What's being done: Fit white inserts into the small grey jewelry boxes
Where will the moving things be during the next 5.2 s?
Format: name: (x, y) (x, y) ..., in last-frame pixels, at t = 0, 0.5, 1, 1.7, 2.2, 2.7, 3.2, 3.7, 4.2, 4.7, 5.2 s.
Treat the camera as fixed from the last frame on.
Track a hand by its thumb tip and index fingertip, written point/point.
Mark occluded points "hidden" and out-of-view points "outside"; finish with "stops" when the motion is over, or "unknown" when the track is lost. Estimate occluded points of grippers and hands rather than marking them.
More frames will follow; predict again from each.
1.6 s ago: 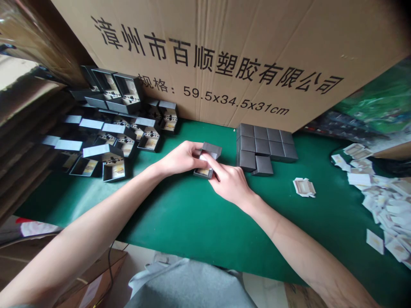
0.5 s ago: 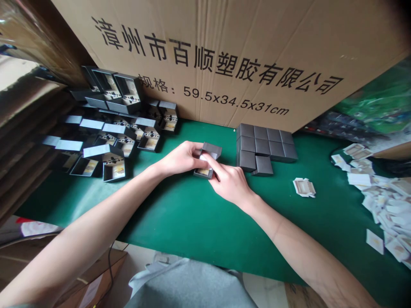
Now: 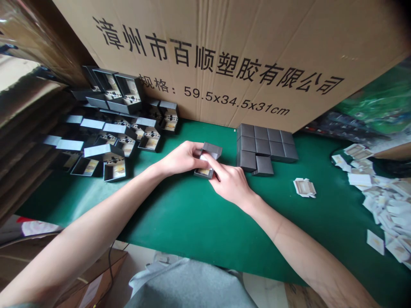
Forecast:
white padded insert with tabs: (305, 187) (305, 187) (305, 187) (305, 187) (305, 187) (305, 187) (305, 187) (305, 187) (305, 187) (302, 186) (215, 197)
right hand: (214, 172)/(205, 155) (213, 172)/(205, 155) (214, 172)/(205, 155) (213, 172)/(205, 155) (213, 173)/(205, 155) (213, 173)/(205, 155) (213, 172)/(205, 155) (214, 173)/(203, 156) (269, 183)/(263, 170) (291, 180)/(304, 167) (206, 206)/(205, 185)

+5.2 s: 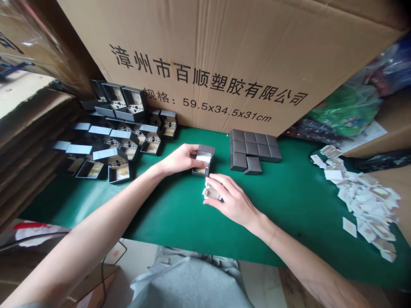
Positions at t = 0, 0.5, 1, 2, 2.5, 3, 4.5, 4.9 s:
small grey hinged jewelry box: (203, 161) (203, 160) (203, 160) (203, 160) (210, 158) (216, 162) (225, 165) (224, 164)
white padded insert with tabs: (213, 192) (208, 193) (213, 183) (212, 184) (222, 178) (226, 173) (225, 171) (223, 168)
left hand: (209, 166)/(210, 158) (208, 166)/(209, 158) (208, 166)/(209, 159) (210, 165)/(210, 156) (211, 163)/(215, 153) (213, 166)/(221, 150) (222, 163)/(228, 164) (218, 158)/(225, 163)
right hand: (205, 202)/(204, 182) (208, 202)/(208, 191) (221, 186)/(211, 181) (211, 192)/(206, 178) (220, 184)/(221, 173) (223, 179)/(225, 169) (220, 178)/(224, 166) (226, 177)/(222, 164)

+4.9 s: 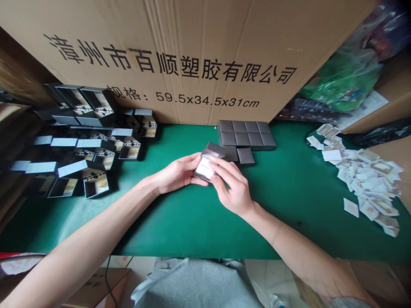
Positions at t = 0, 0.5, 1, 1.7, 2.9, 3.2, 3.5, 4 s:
left hand: (203, 157)/(212, 161) (202, 157)/(210, 166) (201, 157)/(211, 160) (209, 182)/(208, 163) (204, 178)/(212, 152) (206, 181)/(212, 153) stops
right hand: (213, 177)/(206, 164) (214, 177)/(205, 169) stops

